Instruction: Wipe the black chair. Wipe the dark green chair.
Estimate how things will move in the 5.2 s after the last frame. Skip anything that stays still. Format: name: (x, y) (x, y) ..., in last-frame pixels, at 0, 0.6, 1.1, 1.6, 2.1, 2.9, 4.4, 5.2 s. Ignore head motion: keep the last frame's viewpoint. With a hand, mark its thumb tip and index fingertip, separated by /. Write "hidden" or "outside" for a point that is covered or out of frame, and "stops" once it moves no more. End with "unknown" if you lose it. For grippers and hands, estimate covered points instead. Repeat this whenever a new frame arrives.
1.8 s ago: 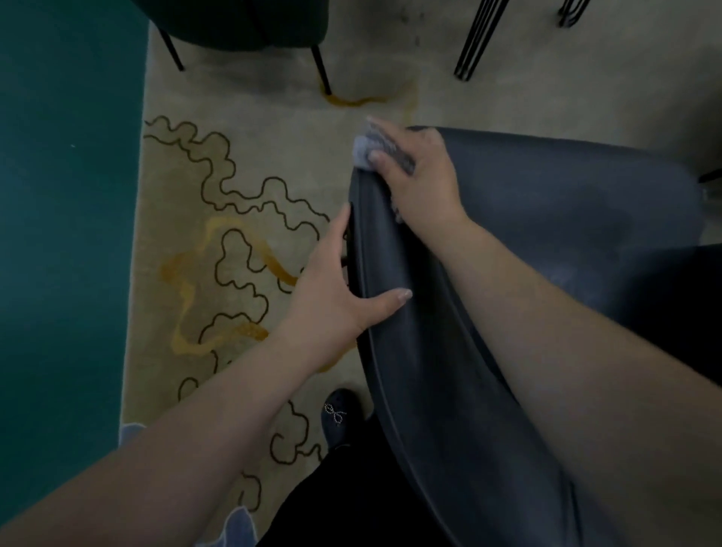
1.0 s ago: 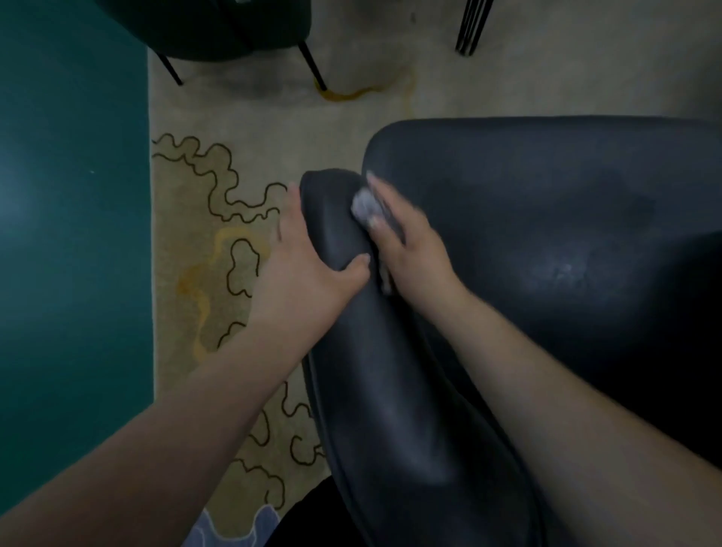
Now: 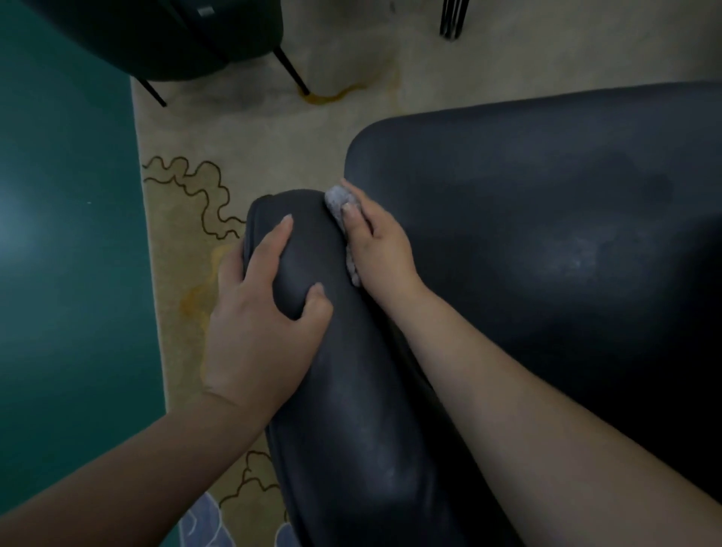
small grey cloth: (342, 210) (357, 273) (402, 311) (122, 95) outside outside outside outside
left hand: (320, 289)/(290, 213) (319, 284)/(284, 210) (298, 280)/(275, 209) outside outside outside outside outside
right hand: (348, 206)/(341, 183) (359, 268)/(360, 236) (400, 284)/(405, 273) (77, 45)/(143, 60) outside outside outside outside

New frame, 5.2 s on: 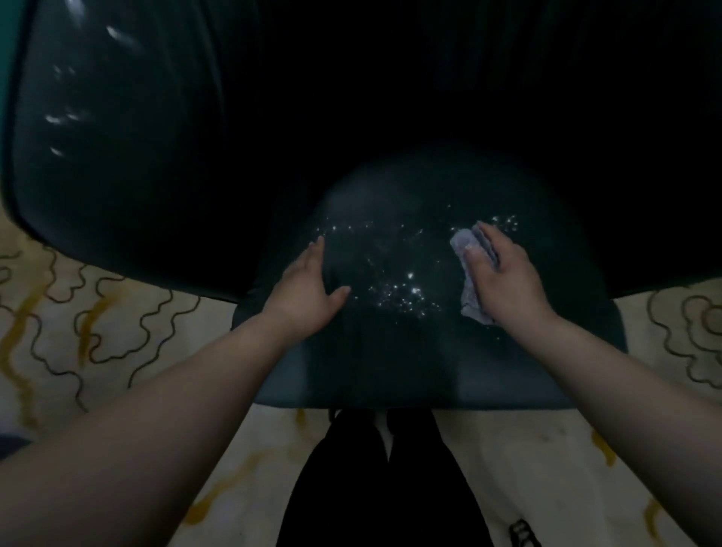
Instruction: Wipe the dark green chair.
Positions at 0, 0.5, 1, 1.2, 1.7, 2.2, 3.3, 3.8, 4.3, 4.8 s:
small grey cloth: (473, 266) (385, 185) (355, 164) (334, 212) (323, 228) (332, 252) (419, 224) (443, 230) (472, 234) (484, 246)
left hand: (348, 286)/(317, 233) (335, 288)/(316, 250) (317, 276)/(298, 240) (316, 275)/(298, 240) (316, 276)/(296, 238) (319, 277)/(294, 239) (393, 195)/(388, 155) (413, 200)/(414, 162) (443, 197)/(447, 166) (463, 206)/(473, 175)
right hand: (473, 243)/(482, 219) (381, 192)/(391, 162) (354, 166)/(358, 141) (339, 223)/(326, 197) (333, 236)/(311, 219) (349, 250)/(322, 242) (436, 235)/(407, 216) (459, 240)/(433, 225) (490, 247)/(464, 225) (502, 265)/(478, 239)

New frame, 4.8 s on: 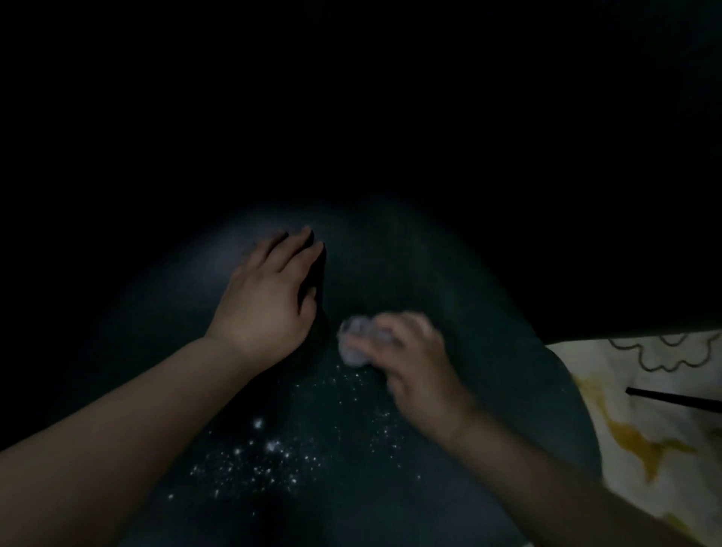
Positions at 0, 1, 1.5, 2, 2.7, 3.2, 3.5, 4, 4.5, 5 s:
small grey cloth: (361, 339) (391, 394) (555, 424) (555, 386) (479, 357) (553, 357) (453, 359) (363, 420) (333, 374) (372, 267)
left hand: (312, 289)/(316, 240) (341, 328)/(351, 279) (383, 341)/(393, 293) (377, 344)/(389, 295) (377, 348)/(392, 294) (376, 349)/(393, 295) (371, 349)/(389, 299) (257, 358)/(269, 308) (178, 388)/(178, 338) (189, 379)/(185, 328)
right hand: (394, 359)/(348, 332) (410, 419)/(382, 379) (551, 420)/(602, 404) (566, 380)/(587, 364) (469, 363)/(492, 331) (549, 352)/(571, 345) (454, 374)/(455, 346) (381, 454)/(369, 396) (346, 408)/(334, 353) (381, 283)/(375, 239)

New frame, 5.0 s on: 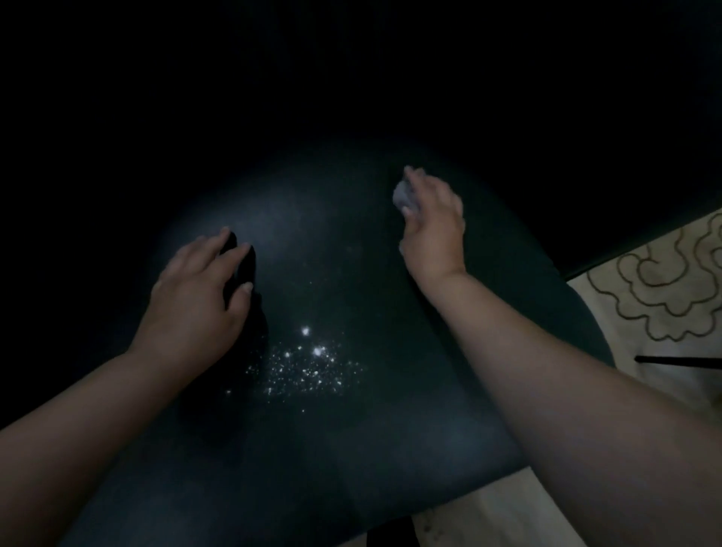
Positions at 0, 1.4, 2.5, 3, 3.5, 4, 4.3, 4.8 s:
small grey cloth: (406, 199) (300, 286) (200, 294) (182, 357) (322, 359) (293, 375) (353, 309) (338, 310)
left hand: (246, 287)/(241, 244) (202, 336)/(193, 290) (171, 396)/(131, 357) (170, 400)/(133, 357) (194, 393)/(161, 346) (217, 393)/(184, 345) (214, 404)/(187, 352) (212, 416)/(188, 361)
right hand: (414, 213)/(408, 172) (315, 295)/(292, 260) (253, 307)/(194, 280) (219, 336)/(162, 348) (336, 339)/(304, 359) (328, 396)/(283, 357) (362, 323)/(362, 270) (338, 330)/(352, 283)

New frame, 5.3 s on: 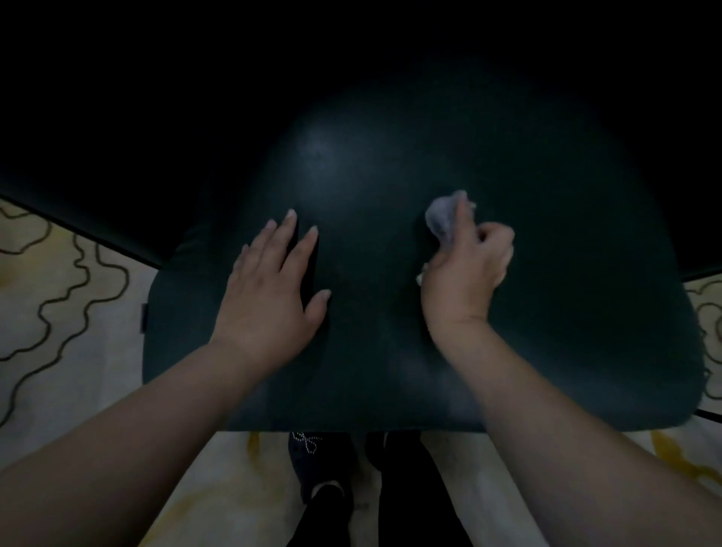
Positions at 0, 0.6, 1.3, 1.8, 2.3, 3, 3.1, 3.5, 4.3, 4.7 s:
small grey cloth: (446, 222) (409, 221) (485, 212) outside hidden hidden hidden hidden hidden outside
left hand: (324, 291)/(307, 227) (320, 295)/(306, 229) (286, 262)/(270, 181) outside unknown
right hand: (453, 231)/(467, 202) (406, 243)/(426, 196) (482, 216)/(507, 165) outside unknown

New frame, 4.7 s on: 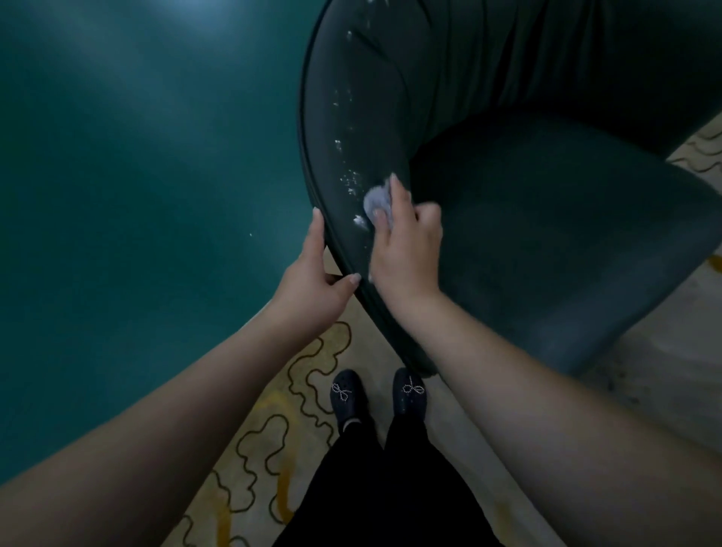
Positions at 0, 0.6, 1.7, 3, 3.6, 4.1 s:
small grey cloth: (379, 210) (358, 160) (351, 179) (355, 94) (354, 58) (372, 25)
left hand: (357, 275)/(316, 204) (359, 279)/(315, 208) (361, 256)/(302, 170) (329, 136)/(306, 35) (344, 86)/outside (353, 53)/outside
right hand: (379, 210)/(397, 172) (350, 167)/(362, 117) (333, 174)/(355, 140) (324, 99)/(369, 67) (340, 53)/(358, 16) (351, 22)/outside

